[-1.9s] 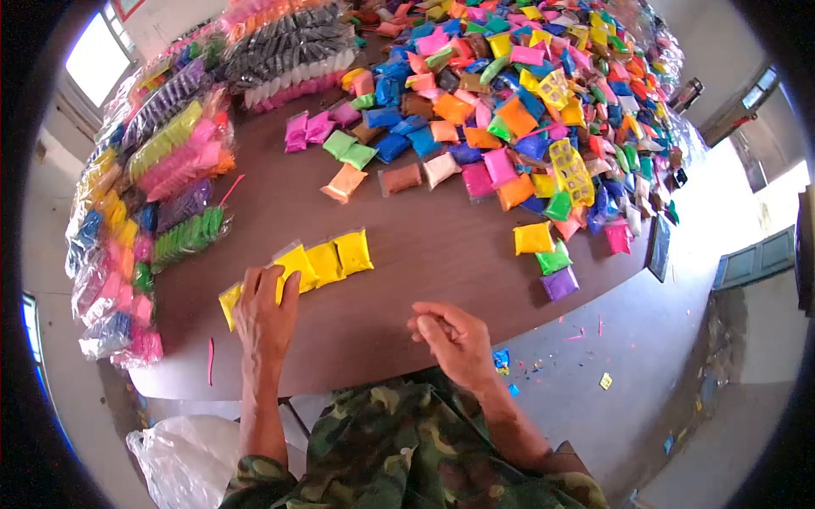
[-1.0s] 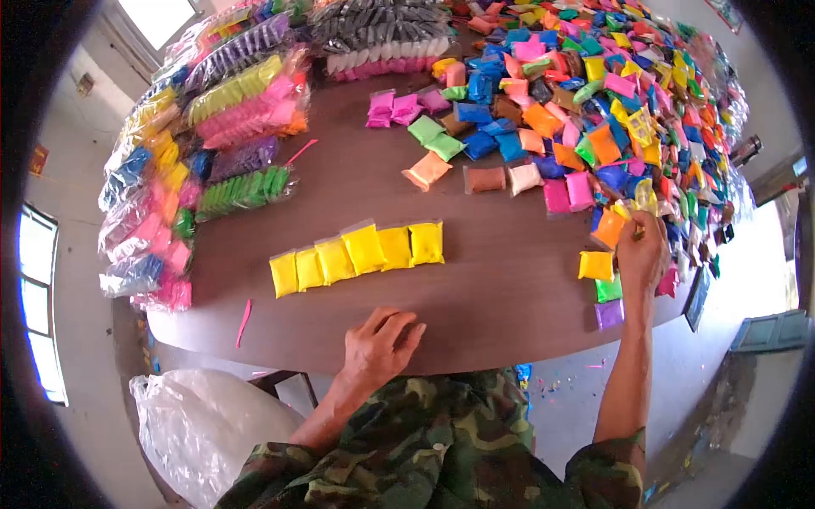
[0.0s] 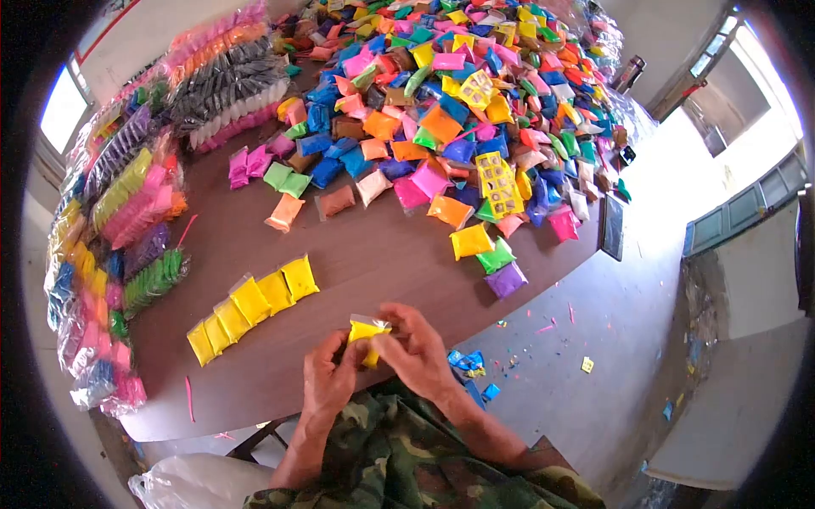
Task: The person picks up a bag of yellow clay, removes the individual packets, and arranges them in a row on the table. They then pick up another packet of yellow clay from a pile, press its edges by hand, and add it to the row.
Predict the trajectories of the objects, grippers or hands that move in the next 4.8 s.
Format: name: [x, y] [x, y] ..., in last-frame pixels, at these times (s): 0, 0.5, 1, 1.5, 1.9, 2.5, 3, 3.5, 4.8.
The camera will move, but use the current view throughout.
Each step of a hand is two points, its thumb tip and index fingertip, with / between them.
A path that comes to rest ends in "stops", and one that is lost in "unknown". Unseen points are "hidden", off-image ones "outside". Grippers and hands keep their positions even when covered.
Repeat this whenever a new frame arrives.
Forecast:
yellow clay packet: [368, 337] [382, 360] [377, 345] [350, 349] [330, 352] [321, 343] [320, 343] [318, 342] [332, 345]
left hand: [363, 343]/[361, 335] [379, 361]/[373, 358] [377, 353]/[375, 341] [362, 358]/[350, 343] [340, 371]/[323, 348] [326, 386]/[320, 357] [329, 394]/[321, 364] [323, 386]/[318, 357] [341, 389]/[339, 354]
right hand: [375, 336]/[376, 318] [475, 269]/[454, 277] [378, 344]/[371, 322] [375, 327]/[377, 301] [364, 381]/[353, 366] [345, 377]/[332, 354] [328, 392]/[324, 355] [340, 381]/[329, 352] [357, 373]/[351, 359]

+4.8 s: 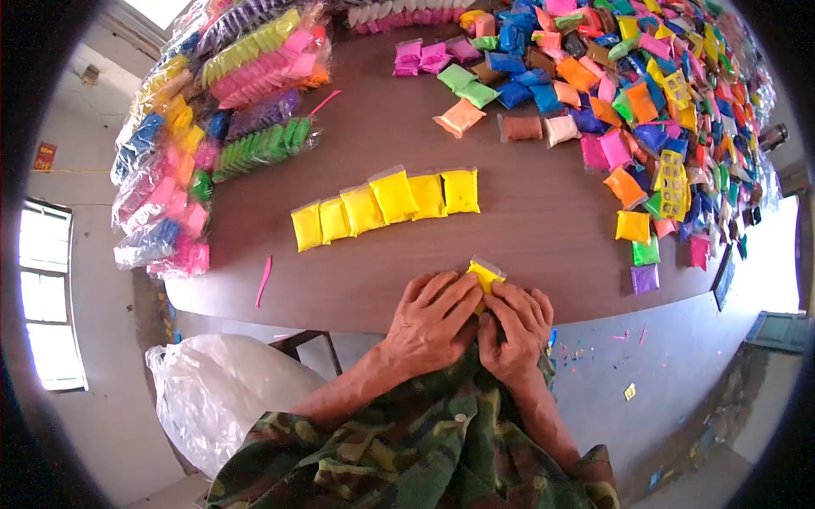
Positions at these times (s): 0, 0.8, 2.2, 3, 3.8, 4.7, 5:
yellow clay packet: [483, 277] [482, 276] [431, 186] [427, 195] stops
yellow clay packet: [686, 197] [686, 197] [686, 197] [686, 197] [695, 191] [611, 342] [615, 352]
left hand: [461, 326]/[481, 289] [461, 335]/[477, 296] [434, 212]/[431, 190] [430, 223]/[428, 193] [495, 304]/[502, 287] [621, 332]/[622, 319] [624, 328]/[619, 326]
right hand: [490, 315]/[492, 298] [493, 310]/[493, 297] [501, 310]/[501, 302] [620, 294]/[627, 284] [695, 204]/[700, 197] [612, 346]/[612, 328] [621, 356]/[621, 336]

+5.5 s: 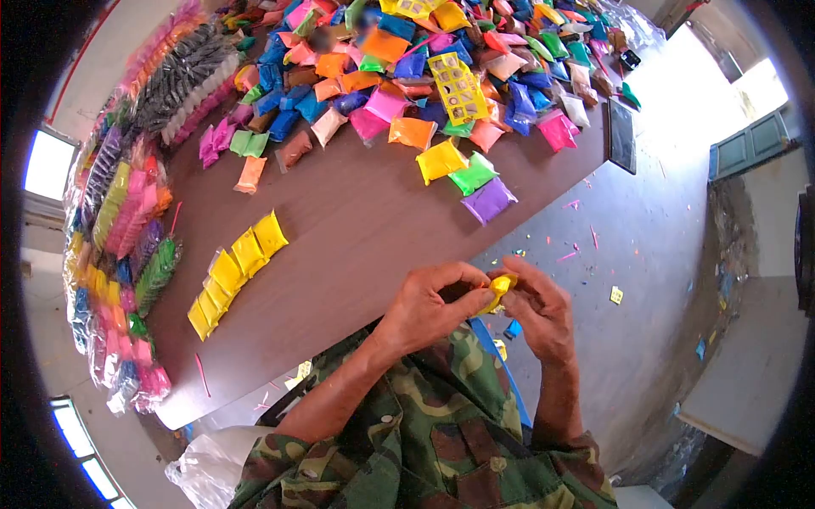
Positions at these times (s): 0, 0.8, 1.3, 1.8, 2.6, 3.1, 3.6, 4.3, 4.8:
yellow clay packet: [498, 290] [480, 282] [481, 279] [491, 295] [497, 271] [351, 274] stops
pink plastic clay tool: [201, 374] [201, 374] [201, 374] [201, 374] [201, 374] [202, 372] [204, 379] [335, 276] [346, 256]
left hand: [486, 299]/[487, 286] [462, 278]/[461, 257] [472, 289]/[466, 270] [480, 309]/[475, 269] [407, 341]/[408, 310] [204, 377]/[203, 383] [208, 388]/[203, 383] [330, 282]/[325, 280] [342, 257]/[334, 257]
right hand: [503, 298]/[506, 262] [506, 277]/[492, 256] [495, 282]/[496, 252] [535, 260]/[526, 259] [519, 252]/[512, 239] [367, 263]/[373, 253] [370, 277]/[372, 260] [370, 291]/[364, 271] [370, 292]/[366, 271]

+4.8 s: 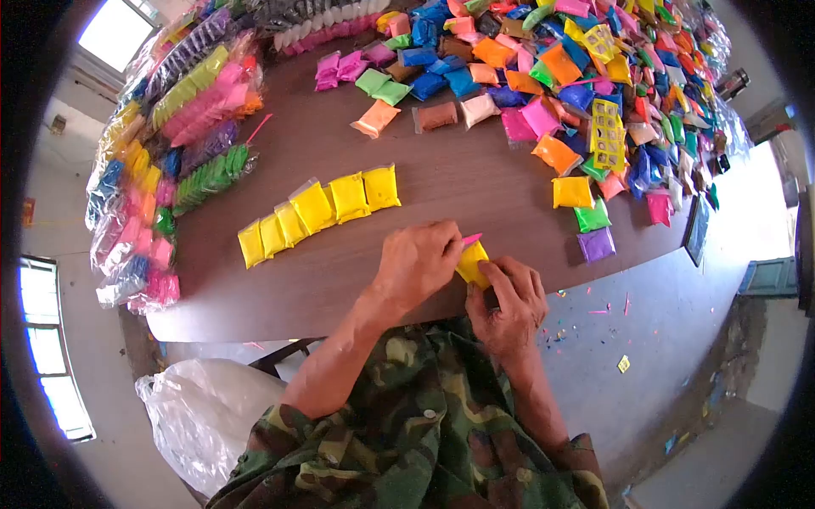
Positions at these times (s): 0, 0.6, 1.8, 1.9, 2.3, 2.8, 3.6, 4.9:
yellow clay packet: [474, 263] [471, 265] [464, 248] [465, 249] [478, 246] [480, 250] [487, 261] [564, 273]
pink plastic clay tool: [462, 243] [449, 251] [471, 259] [475, 260] [485, 253] [481, 249] hidden [459, 224]
left hand: [461, 243]/[451, 240] [443, 260]/[437, 257] [460, 276]/[464, 265] [457, 282]/[464, 269] [468, 274]/[474, 266] [469, 271]/[465, 266] [467, 264]/[470, 256] [456, 238]/[455, 229]
right hand: [478, 287]/[487, 266] [473, 288]/[486, 268] [476, 273]/[486, 256] [477, 272]/[485, 256] [488, 273]/[495, 257] [489, 272]/[494, 259] [496, 279]/[501, 269] [581, 287]/[574, 275]

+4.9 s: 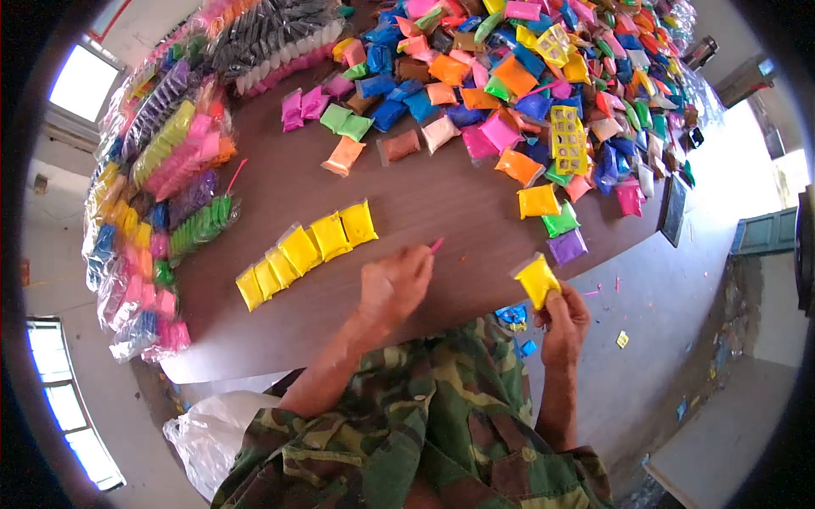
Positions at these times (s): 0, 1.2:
yellow clay packet: [536, 280] [480, 267]
pink plastic clay tool: [433, 248] [409, 270]
left hand: [432, 262]/[430, 255] [406, 280]/[402, 276]
right hand: [553, 291]/[546, 280] [488, 301]/[493, 269]

